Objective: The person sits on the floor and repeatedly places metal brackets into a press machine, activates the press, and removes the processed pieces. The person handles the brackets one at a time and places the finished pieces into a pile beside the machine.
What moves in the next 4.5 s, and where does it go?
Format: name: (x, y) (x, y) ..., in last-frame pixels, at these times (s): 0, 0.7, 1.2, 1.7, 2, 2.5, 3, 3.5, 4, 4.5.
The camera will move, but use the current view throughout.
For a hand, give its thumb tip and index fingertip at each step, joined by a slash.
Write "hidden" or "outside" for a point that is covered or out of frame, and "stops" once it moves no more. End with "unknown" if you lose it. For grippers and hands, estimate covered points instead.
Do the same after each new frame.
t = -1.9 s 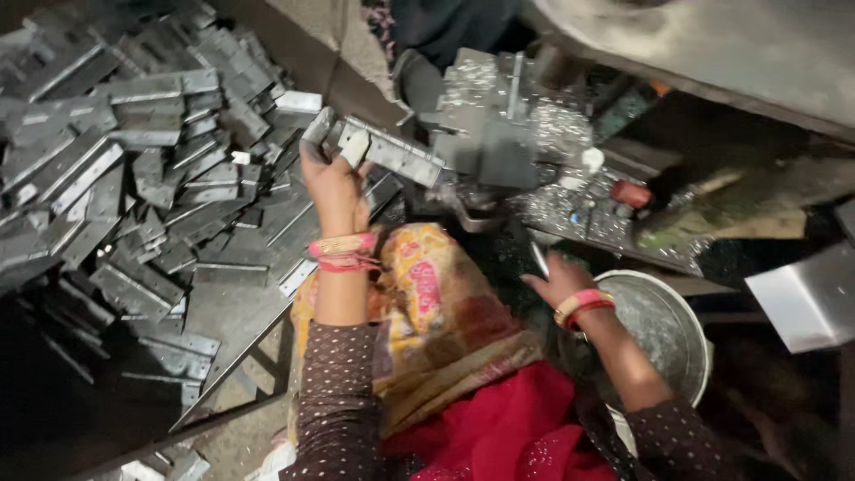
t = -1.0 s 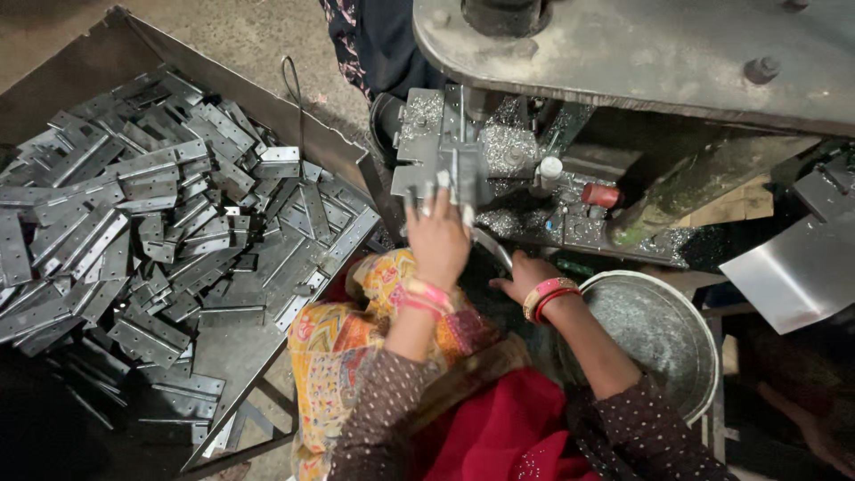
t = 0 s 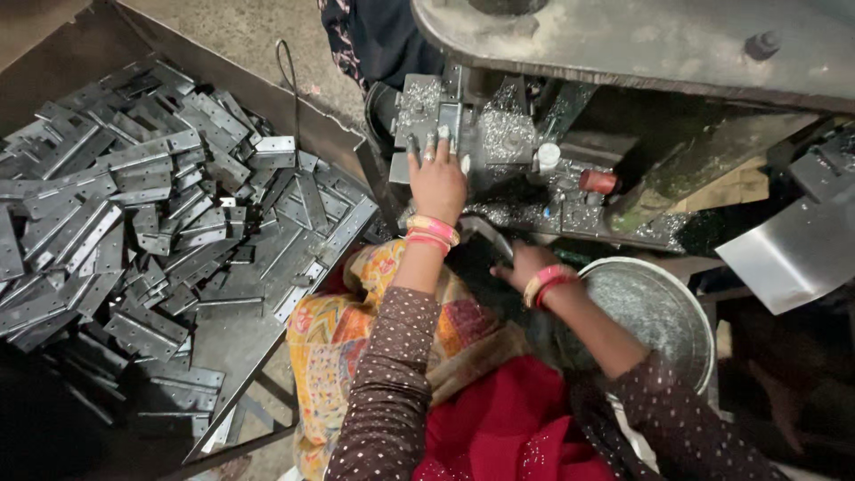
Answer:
bent metal press lever: (492, 237) (489, 255) (485, 239) (484, 237) (493, 241) (491, 235) (492, 234) (485, 254) stops
steel hinge bracket: (452, 131) (454, 111) (453, 104) (452, 130) (458, 192) (433, 155) (455, 159) (454, 150) (454, 131) (456, 116)
left hand: (457, 169)/(449, 157) (462, 165)/(458, 160) (451, 148)/(451, 151) (456, 174)/(452, 173) (458, 221)/(456, 206) (464, 157)/(461, 143) (464, 191)/(453, 182) (454, 190)/(447, 177) (455, 177)/(448, 174) (461, 169)/(458, 164)
right hand: (492, 273)/(515, 259) (491, 285)/(511, 272) (486, 279)/(508, 263) (495, 253)/(519, 235) (503, 244)/(535, 218) (505, 242)/(540, 212) (499, 247)/(525, 219) (487, 290)/(507, 260) (490, 292)/(511, 269) (489, 283)/(507, 270)

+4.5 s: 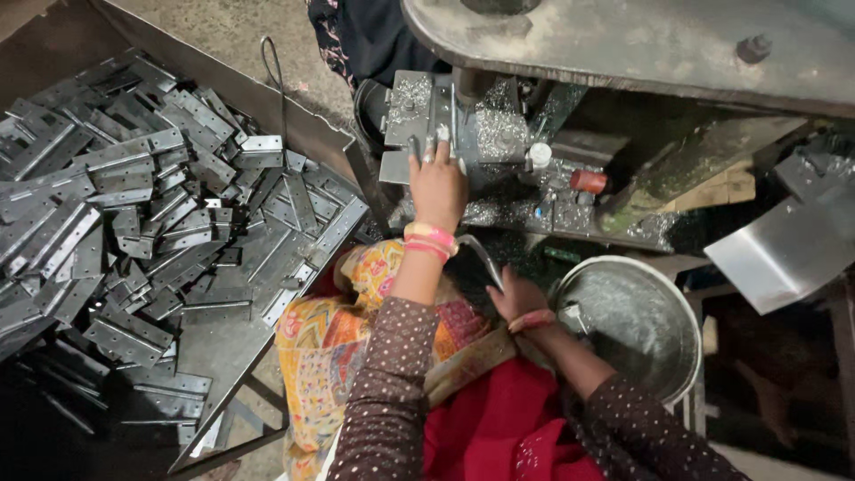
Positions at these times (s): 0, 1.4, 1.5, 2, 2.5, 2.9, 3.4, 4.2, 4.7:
bent metal press lever: (482, 255) (489, 198) (487, 195) (478, 200) (480, 206) (478, 221) (485, 228) (483, 240) (484, 239)
steel hinge bracket: (450, 115) (450, 72) (450, 72) (450, 72) (450, 72) (450, 72) (450, 72) hidden hidden
steel hinge bracket: hidden (165, 165) (163, 164) (177, 207) (195, 214) (429, 166) (456, 138) (451, 115) (454, 103)
left hand: (457, 170)/(454, 164) (205, 165)/(163, 147) (202, 176)/(165, 153) (205, 223)/(200, 214) (244, 221)/(245, 211) (432, 207)/(434, 186) (463, 176)/(452, 167) (452, 161)/(443, 154) (461, 151)/(456, 150)
right hand: (486, 285)/(504, 271) (503, 235)/(525, 219) (500, 233)/(520, 215) (490, 238)/(516, 225) (491, 244)/(515, 229) (490, 261)/(513, 245) (491, 264)/(513, 246) (488, 277)/(507, 265) (490, 273)/(509, 257)

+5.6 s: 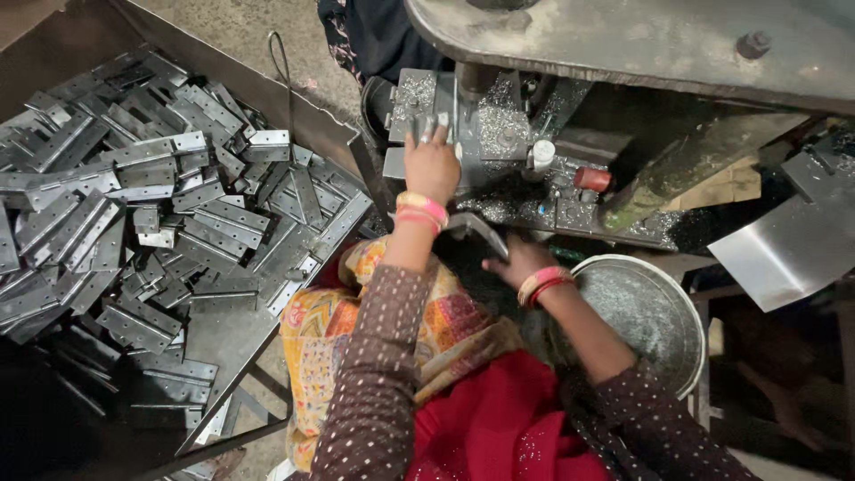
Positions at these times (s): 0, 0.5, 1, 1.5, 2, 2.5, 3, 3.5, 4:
steel hinge bracket: (452, 111) (469, 179) (424, 159) (454, 143) (453, 145) (452, 127) (452, 122) (455, 109) (452, 92)
left hand: (453, 152)/(450, 156) (461, 195)/(460, 187) (446, 173)/(417, 169) (465, 175)/(451, 157) (453, 189)/(442, 174) (453, 164)/(444, 162) (454, 175)/(446, 163) (462, 161)/(455, 159) (452, 152)/(455, 149)
right hand: (486, 265)/(507, 243) (489, 253)/(508, 232) (491, 254)/(508, 233) (489, 267)/(508, 247) (488, 270)/(507, 246) (484, 268)/(508, 240) (485, 277)/(505, 256) stops

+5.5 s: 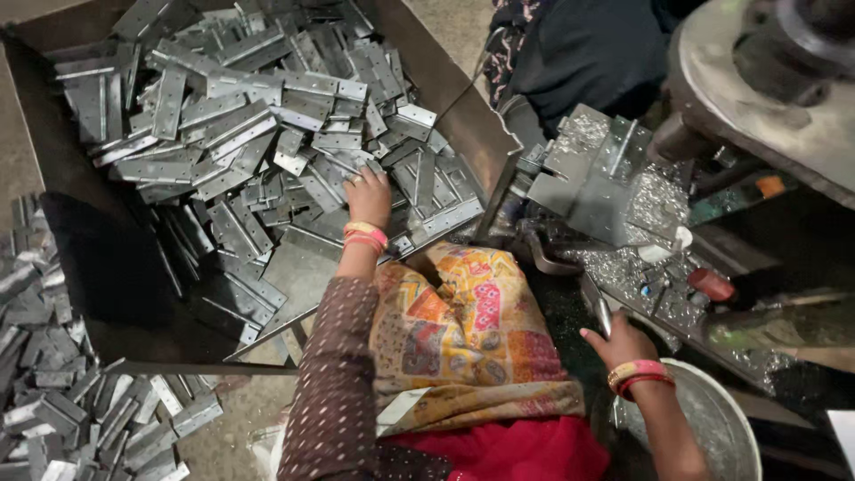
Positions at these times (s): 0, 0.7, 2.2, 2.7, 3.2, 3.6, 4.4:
bent metal press lever: (585, 283) (591, 305) (576, 320) (581, 313) (588, 303) (578, 311) (603, 316)
steel hinge bracket: (350, 168) (609, 235) (610, 200) (624, 185) (625, 171) (627, 170) (594, 233)
left hand: (379, 177)/(375, 174) (588, 271)/(588, 262) (592, 233)/(585, 220) (605, 223)/(600, 219) (608, 206)/(598, 206) (603, 209)/(596, 210) (618, 245)/(623, 233)
right hand: (584, 331)/(613, 324) (581, 345)/(612, 339) (566, 355)/(591, 344) (570, 347)/(595, 332) (576, 344)/(604, 332) (567, 349)/(595, 341) (616, 323)/(664, 315)

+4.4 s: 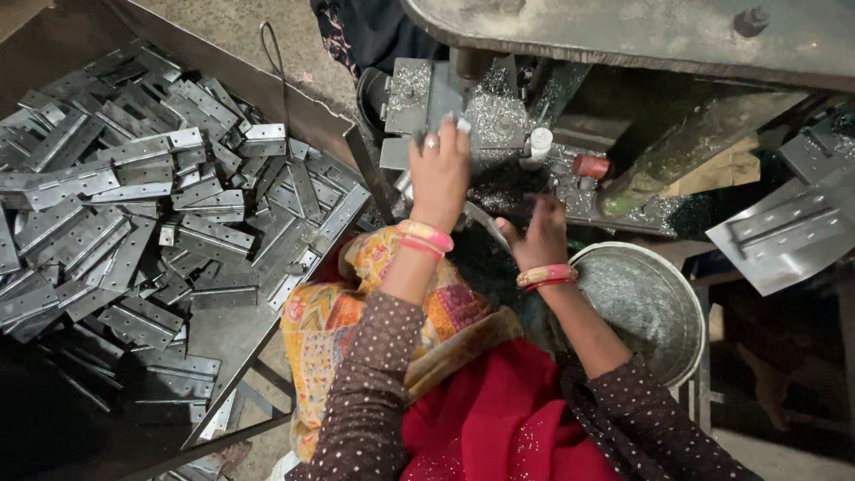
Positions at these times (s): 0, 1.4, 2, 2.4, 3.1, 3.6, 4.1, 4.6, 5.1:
bent metal press lever: (485, 222) (481, 235) (481, 237) (479, 225) (486, 198) (487, 217) (489, 229) (485, 240) (483, 239)
steel hinge bracket: (430, 154) (445, 113) (450, 99) (447, 87) (450, 73) (450, 73) (450, 73) (450, 73) hidden
steel hinge bracket: hidden hidden hidden hidden (216, 215) (242, 203) (452, 137) (450, 131) (448, 120)
left hand: (458, 154)/(456, 142) (446, 147)/(440, 144) (454, 146)/(450, 141) (445, 129)/(445, 128) (248, 211)/(225, 189) (253, 203)/(251, 191) (465, 181)/(462, 168) (448, 176)/(440, 168) (449, 161)/(446, 155)
right hand: (497, 222)/(531, 196) (484, 267)/(503, 253) (483, 272)/(504, 254) (483, 262)/(505, 245) (501, 238)/(527, 223) (493, 251)/(515, 230) (491, 264)/(514, 247) (491, 273)/(509, 257) (488, 272)/(508, 254)

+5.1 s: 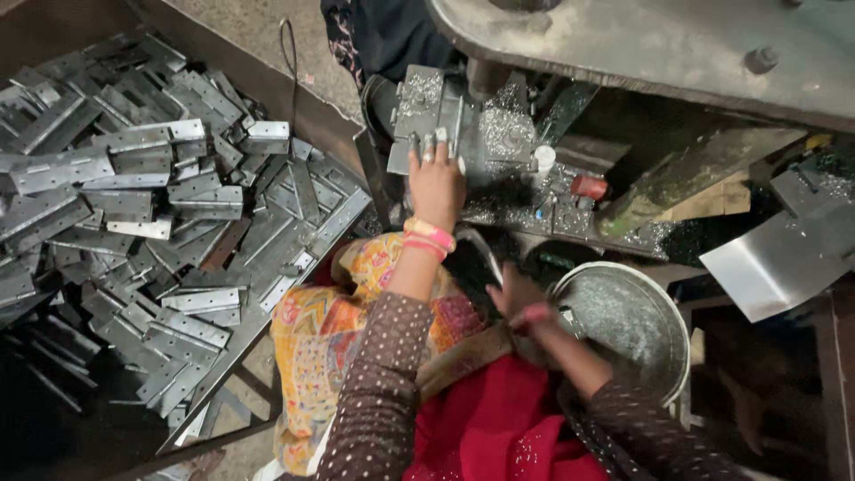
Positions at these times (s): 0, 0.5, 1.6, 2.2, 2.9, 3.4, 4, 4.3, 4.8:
bent metal press lever: (482, 249) (484, 236) (487, 230) (485, 228) (489, 238) (486, 235) (486, 232) (483, 248) (483, 243)
steel hinge bracket: (457, 127) (459, 112) (461, 137) (439, 154) (461, 143) (457, 134) (459, 118) (461, 108) (460, 94)
left hand: (456, 168)/(452, 162) (461, 159)/(458, 155) (469, 197)/(465, 198) (471, 156)/(470, 151) (465, 178)/(456, 167) (454, 173)/(450, 168) (463, 164)/(458, 156) (463, 166)/(461, 164) (465, 142)/(465, 140)
right hand: (486, 281)/(506, 265) (482, 276)/(500, 253) (493, 244)/(520, 224) (498, 243)/(523, 224) (489, 263)/(513, 246) (482, 272)/(507, 250) (488, 271)/(511, 250) (485, 284)/(503, 273) (488, 280)/(510, 263)

